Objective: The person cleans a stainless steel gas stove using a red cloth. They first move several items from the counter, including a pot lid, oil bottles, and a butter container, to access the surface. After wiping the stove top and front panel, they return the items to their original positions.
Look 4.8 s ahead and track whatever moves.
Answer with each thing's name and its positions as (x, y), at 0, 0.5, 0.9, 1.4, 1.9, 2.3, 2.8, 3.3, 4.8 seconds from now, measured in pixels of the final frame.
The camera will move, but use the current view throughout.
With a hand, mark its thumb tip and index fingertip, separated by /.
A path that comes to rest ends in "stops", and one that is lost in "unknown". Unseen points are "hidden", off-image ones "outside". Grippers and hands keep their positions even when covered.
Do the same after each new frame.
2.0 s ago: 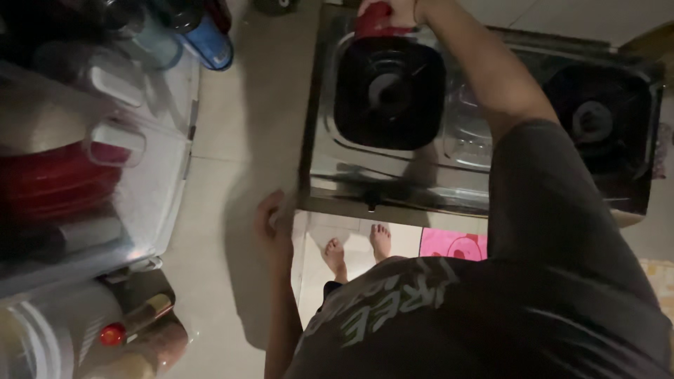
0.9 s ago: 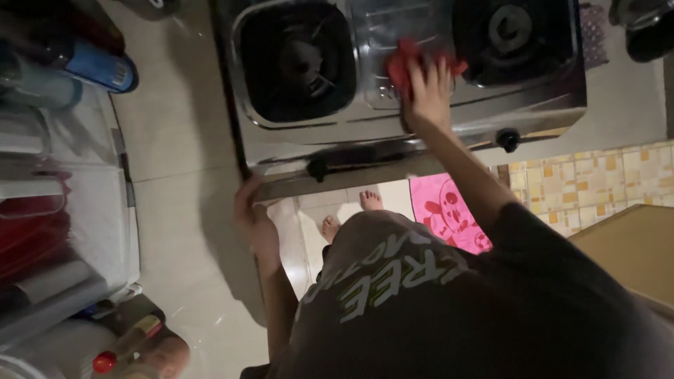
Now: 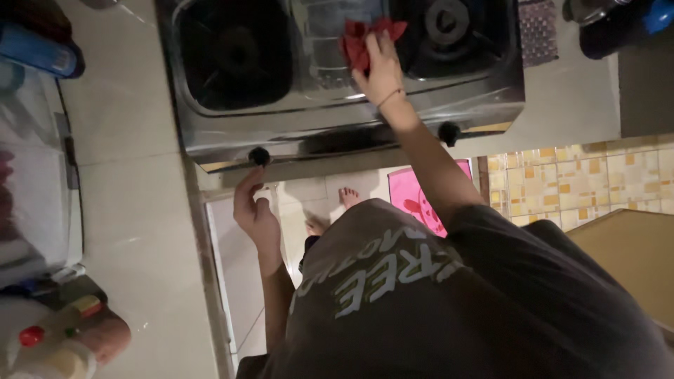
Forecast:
red cloth: (363, 42) (456, 105) (507, 60) outside outside (324, 16) (390, 90) (524, 91) (325, 272)
left hand: (261, 202)/(258, 174) (283, 250)/(281, 225) (294, 283)/(288, 261) (327, 196)/(322, 174) (322, 193)/(318, 171) (322, 196)/(319, 175) (312, 246)/(315, 223) (328, 271)/(333, 253) (310, 259)/(313, 261)
right hand: (356, 72)/(367, 35) (459, 126)/(460, 104) (518, 67)/(519, 48) outside outside outside (398, 110)/(382, 92) (525, 86)/(532, 80) outside

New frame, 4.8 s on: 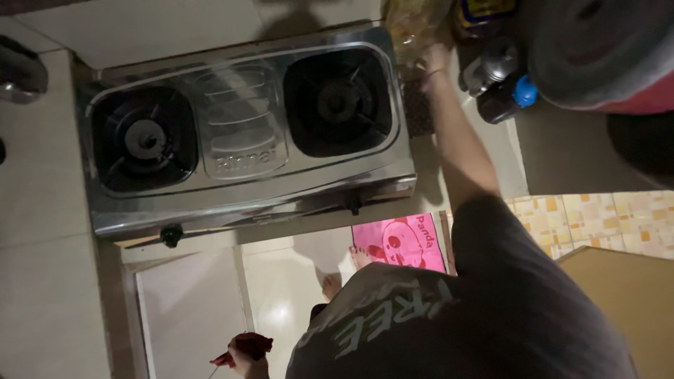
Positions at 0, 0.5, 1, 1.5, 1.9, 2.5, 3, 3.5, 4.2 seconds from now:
red cloth: (249, 345) (248, 354) (255, 359) (255, 358) (258, 367) (254, 352) (286, 302) (262, 326) (380, 195)
oil bottle with yellow cap: (419, 29) (416, 14) (410, 52) stops
left hand: (232, 332)/(237, 333) (227, 344)/(244, 342) (229, 352)/(238, 345) (230, 357)/(232, 354) (232, 364)/(240, 357) (230, 345)/(248, 339) (280, 293)/(281, 281) (278, 340)/(254, 311) (255, 361)/(239, 337)
right hand: (426, 30)/(418, 31) (400, 19)/(454, 11) (463, 87)/(476, 81) (427, 118)/(445, 107) (431, 108)/(447, 100) (462, 121)/(478, 109) (287, 326)/(283, 294) (271, 336)/(272, 306) (380, 205)/(377, 192)

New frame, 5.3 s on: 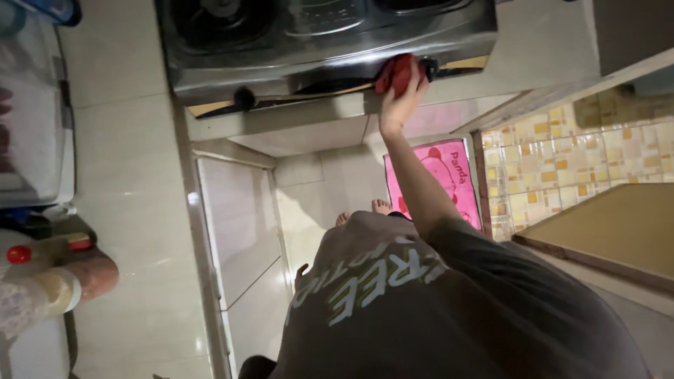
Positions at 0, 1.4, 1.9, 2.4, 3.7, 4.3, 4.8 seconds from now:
red cloth: (398, 74) (307, 85) (305, 67) (374, 70) (482, 93) (495, 201) (437, 146)
left hand: (313, 259)/(302, 246) (298, 241)/(293, 230) (299, 236)/(292, 225) (301, 233)/(295, 221) (327, 221)/(321, 210) (337, 198)/(333, 187) (293, 202)/(292, 194)
right hand: (390, 91)/(410, 69) (314, 91)/(309, 72) (313, 73)/(307, 60) (367, 73)/(371, 59) (486, 100)/(495, 82) (506, 182)/(504, 186) (448, 128)/(437, 124)

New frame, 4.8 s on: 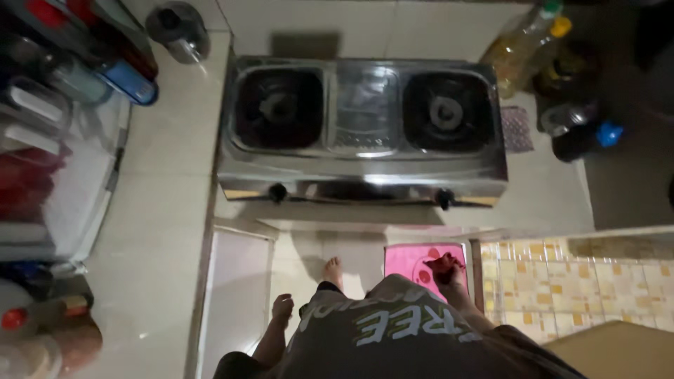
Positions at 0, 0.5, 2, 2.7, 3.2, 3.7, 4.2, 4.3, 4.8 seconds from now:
red cloth: (442, 265) (432, 263) (440, 251) (444, 257) (448, 260) (449, 262) (452, 267) (453, 268) (456, 273)
left hand: (294, 293)/(293, 284) (287, 265)/(287, 257) (308, 268)/(309, 261) (316, 256)/(316, 251) (318, 257)/(320, 250) (318, 259)/(320, 253) (323, 257)/(325, 249) stops
right hand: (455, 250)/(444, 245) (438, 241)/(431, 239) (445, 236)/(437, 235) (454, 244)/(446, 240) (455, 241)/(450, 237) (457, 244)/(450, 243) (463, 252)/(456, 250) (463, 254)/(457, 252) (465, 259)/(461, 259)

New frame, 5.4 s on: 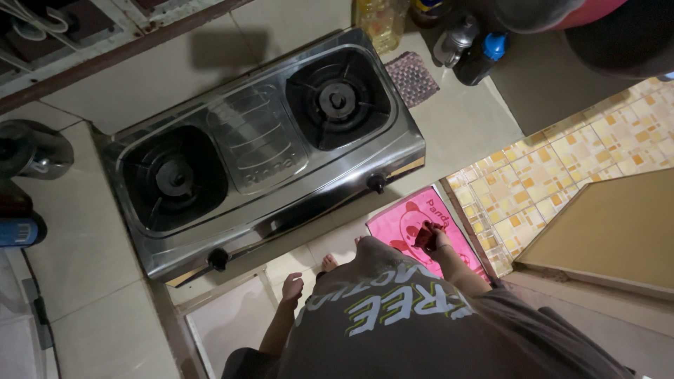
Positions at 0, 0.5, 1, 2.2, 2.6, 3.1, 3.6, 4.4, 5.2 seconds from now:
red cloth: (427, 236) (426, 236) (427, 235) (425, 235) (425, 235) (418, 235) (407, 232) (393, 233) (394, 233)
left hand: (302, 278)/(304, 268) (303, 277)/(305, 267) (303, 279)/(304, 268) (303, 280)/(301, 270) (302, 280)/(297, 270) (298, 291)/(294, 284) (294, 300)/(289, 294) (291, 311)/(287, 305) (290, 313)/(287, 305)
right hand: (428, 217)/(426, 217) (429, 219)/(428, 220) (425, 215)/(423, 212) (428, 217)/(423, 217) (427, 217)/(422, 216) (416, 216)/(410, 215) (401, 214)/(395, 214) (387, 214)/(382, 216) (386, 216)/(382, 218)

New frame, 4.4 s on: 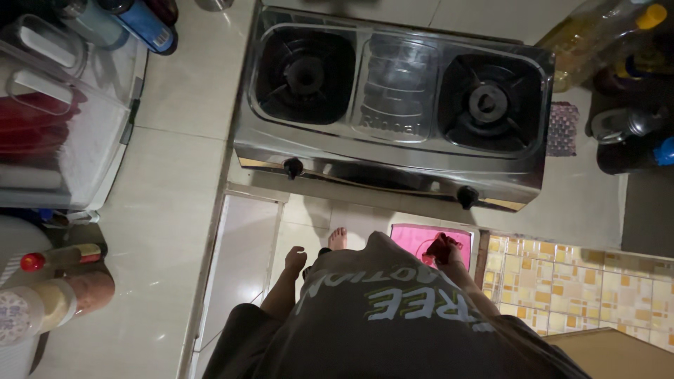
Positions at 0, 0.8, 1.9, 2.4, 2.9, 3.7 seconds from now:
right hand: (446, 229)/(439, 227) (445, 230)/(438, 229) (447, 240)/(446, 234) (446, 247)/(445, 239) (453, 238)/(447, 237) (453, 238)/(446, 237)

